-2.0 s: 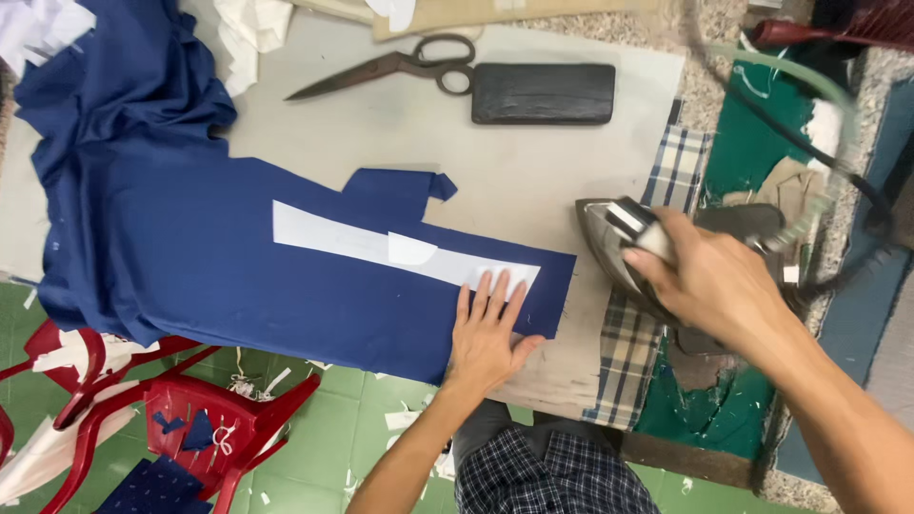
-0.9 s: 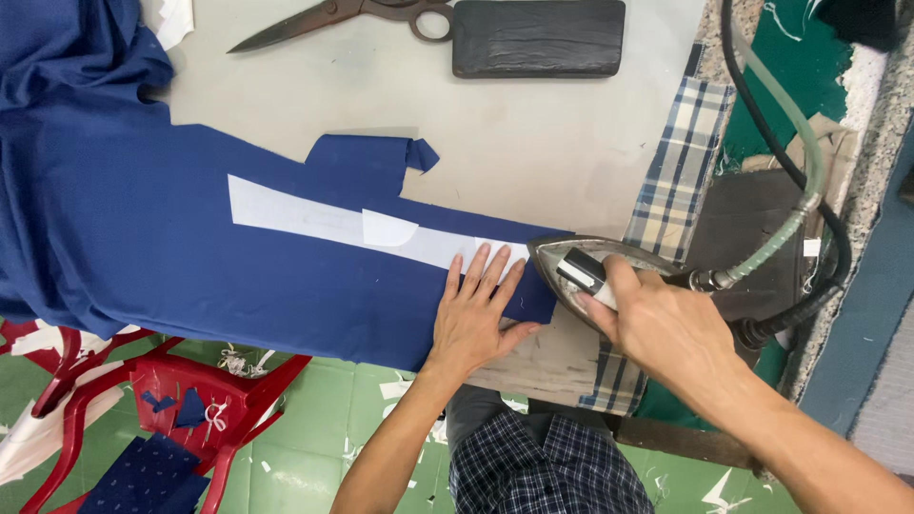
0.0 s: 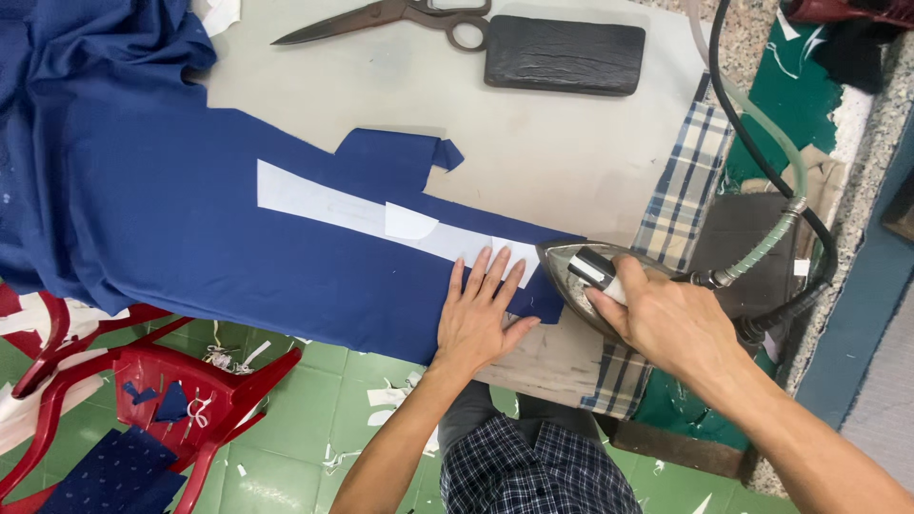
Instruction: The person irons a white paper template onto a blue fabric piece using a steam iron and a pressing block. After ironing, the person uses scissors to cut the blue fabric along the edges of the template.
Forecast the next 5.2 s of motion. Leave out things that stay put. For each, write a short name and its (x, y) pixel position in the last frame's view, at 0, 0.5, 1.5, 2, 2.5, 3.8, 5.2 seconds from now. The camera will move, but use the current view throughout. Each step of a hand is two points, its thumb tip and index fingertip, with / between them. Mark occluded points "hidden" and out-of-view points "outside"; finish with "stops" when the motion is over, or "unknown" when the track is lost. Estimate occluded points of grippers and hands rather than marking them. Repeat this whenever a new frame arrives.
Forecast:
steam iron: (614, 286) (596, 273) (608, 278) (606, 275) (588, 264) (517, 242) (512, 257)
black rectangular pressing block: (564, 56) (564, 56) (564, 56) (564, 56) (564, 56) (564, 56) (532, 62)
left hand: (543, 320)/(525, 261) (540, 315)/(512, 259) (540, 316)/(526, 262) (538, 317)/(519, 260) (537, 314)/(517, 259) (540, 327)/(492, 297) (507, 113)/(507, 51)
right hand: (598, 299)/(619, 270) (578, 285)/(598, 253) (590, 300)/(620, 261) (588, 298)/(625, 275) (576, 288)/(613, 262) (485, 256)/(513, 236) (492, 228)/(525, 243)

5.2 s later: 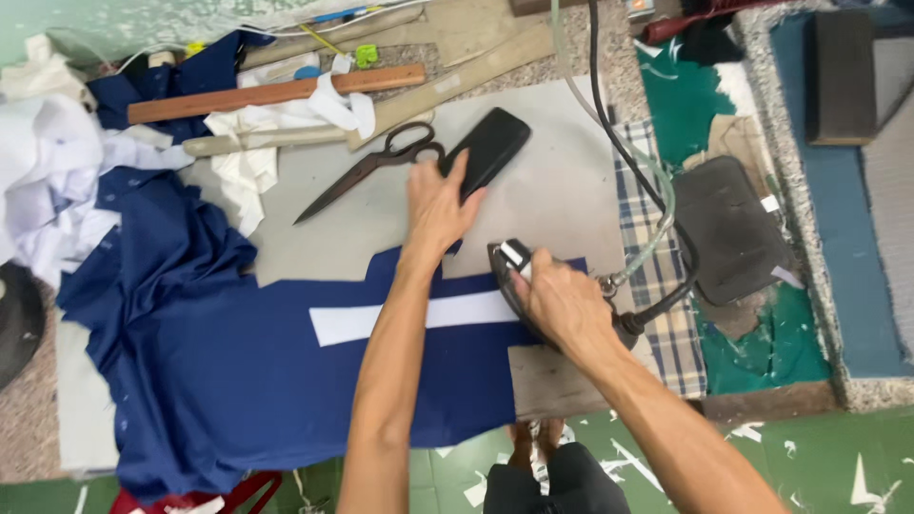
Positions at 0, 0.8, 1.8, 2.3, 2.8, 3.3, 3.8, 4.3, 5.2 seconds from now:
steam iron: (536, 293) (543, 312) (536, 302) (531, 294) (532, 315) (531, 303) (531, 310) (541, 313) (529, 310)
black rectangular pressing block: (484, 153) (456, 323) (448, 322) (447, 309) (446, 320) stops
left hand: (482, 192)/(463, 152) (466, 347)/(476, 313) (466, 346)/(474, 308) (471, 333)/(473, 295) (467, 341)/(473, 303) stops
right hand: (511, 277)/(540, 278) (532, 292)/(556, 291) (528, 278)/(555, 284) (521, 267)/(555, 273) (528, 285)/(555, 288) (529, 272)/(558, 277) (522, 276)/(555, 277) (532, 276)/(562, 264) (518, 285)/(549, 294)

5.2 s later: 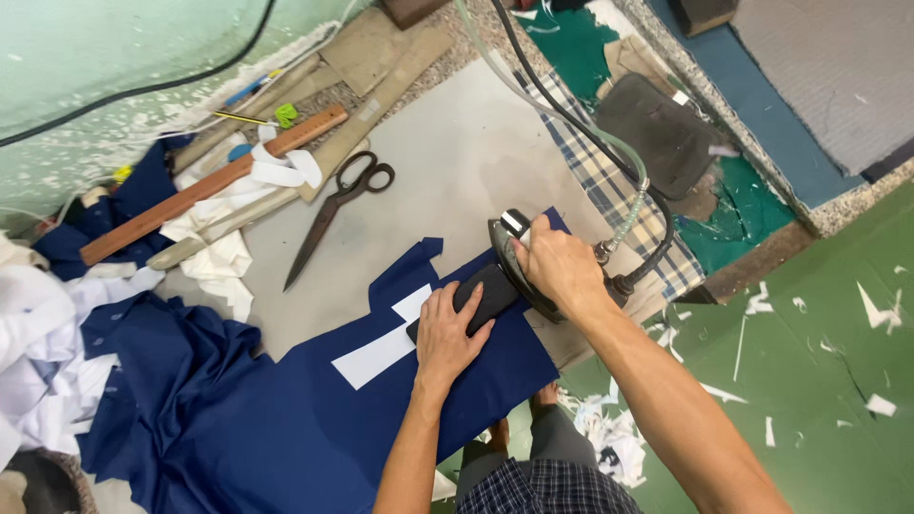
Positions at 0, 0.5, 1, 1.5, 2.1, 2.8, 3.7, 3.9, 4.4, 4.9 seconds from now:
steam iron: (531, 266) (527, 262) (535, 267) (535, 267) (532, 244) (542, 254) (581, 218) (594, 214) (634, 201) (662, 126)
black rectangular pressing block: (466, 304) (465, 308) (465, 306) (465, 306) (465, 308) (466, 308) (541, 296) (540, 291) (540, 248) (537, 201)
left hand: (491, 320)/(480, 286) (492, 322)/(481, 288) (490, 324)/(480, 289) (490, 324)/(481, 289) (492, 325)/(481, 290) (490, 325)/(482, 289) (564, 311)/(531, 287) (565, 305)/(530, 284) (563, 258)/(531, 242) (561, 212)/(526, 192)
right hand: (512, 248)/(541, 245) (508, 234)/(536, 232) (516, 239)/(546, 238) (515, 244)/(545, 236) (520, 223)/(545, 217) (529, 235)/(553, 227) (573, 219)/(581, 203) (582, 220)/(590, 202) (619, 212)/(628, 194) (642, 107)/(663, 92)

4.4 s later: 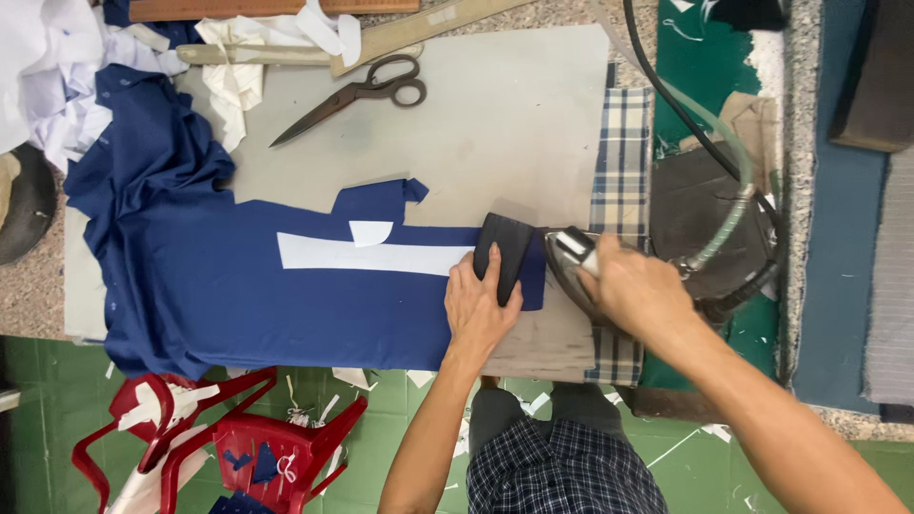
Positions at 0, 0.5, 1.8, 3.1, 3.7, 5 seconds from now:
steam iron: (603, 280) (706, 224) (525, 251) (420, 262) (328, 247) (314, 243)
black rectangular pressing block: (500, 260) (524, 217) (302, 290) (215, 294) stops
left hand: (516, 283)/(496, 249) (543, 240)/(523, 200) (317, 301)/(292, 282) (320, 288)/(298, 264) (318, 286)/(286, 255) (319, 283)/(289, 250)
right hand: (580, 281)/(605, 269) (698, 191)/(737, 189) (507, 258)/(531, 230) (407, 285)/(421, 250) (308, 260)/(319, 226) (297, 262)/(315, 228)

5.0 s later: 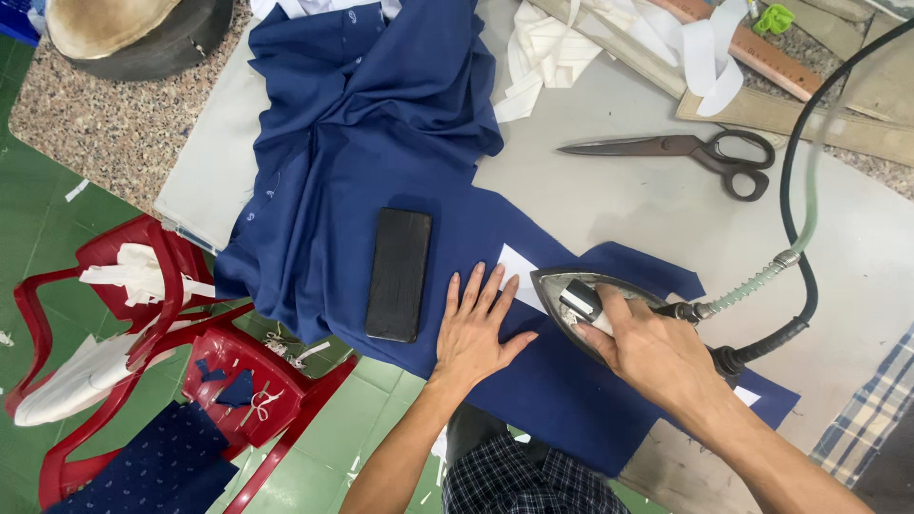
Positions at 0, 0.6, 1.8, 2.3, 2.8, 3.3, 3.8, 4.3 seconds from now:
steam iron: (606, 317) (589, 304) (606, 312) (592, 301) (589, 297) (586, 307) (579, 307) (520, 258)
left hand: (540, 334)/(520, 277) (506, 306)/(477, 265) (544, 331)/(528, 279) (526, 304)/(507, 257) (528, 301)/(509, 251) (512, 312)/(488, 275) (526, 312)/(500, 272) (525, 315)/(507, 283)
right hand: (580, 329)/(600, 292) (565, 314)/(590, 286) (583, 329)/(607, 298) (570, 312)/(595, 288) (565, 310)/(592, 286) (585, 355)/(603, 304) (561, 306)/(579, 262) (488, 254)/(521, 226)

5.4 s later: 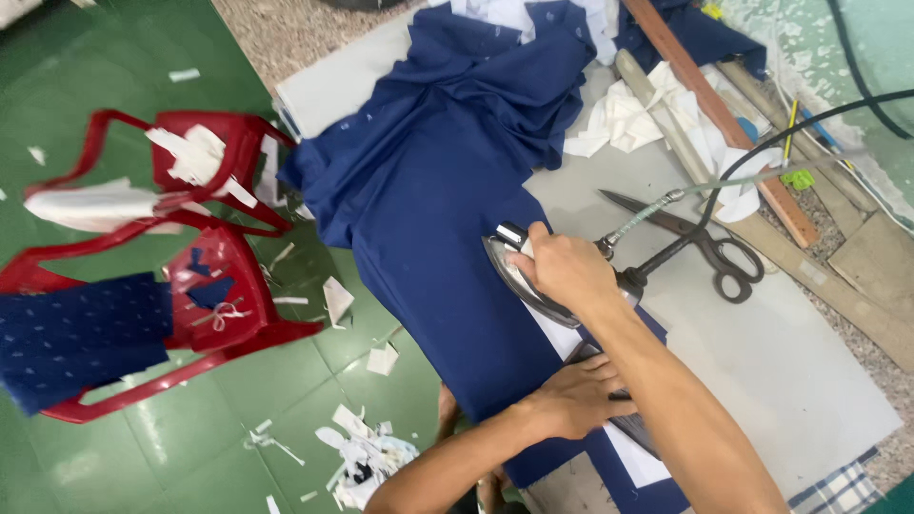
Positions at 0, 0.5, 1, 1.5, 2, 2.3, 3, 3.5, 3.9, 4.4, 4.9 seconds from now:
steam iron: (537, 276) (514, 253) (517, 265) (515, 259) (519, 260) (517, 273) (505, 249) (495, 239) (505, 262) stops
black rectangular pressing block: (617, 400) (609, 392) (583, 375) (568, 365) (562, 361) (576, 380) (586, 379) (584, 376) stops
left hand: (599, 417)/(642, 410) (602, 408)/(631, 402) (605, 427)/(610, 380) (601, 409)/(607, 378) (598, 409)/(596, 375) (603, 426)/(600, 388) (594, 425)/(617, 378) (591, 423)/(615, 377) (592, 418)/(605, 382) (597, 414)/(602, 383) (595, 413)/(597, 385)
right hand: (513, 255)/(545, 252) (490, 230)/(525, 222) (490, 235)/(523, 229) (492, 233)/(521, 226) (499, 240)/(515, 226) (490, 250)/(521, 237) (482, 227)/(516, 221) (474, 215)/(510, 211) (487, 242)/(513, 234) stops

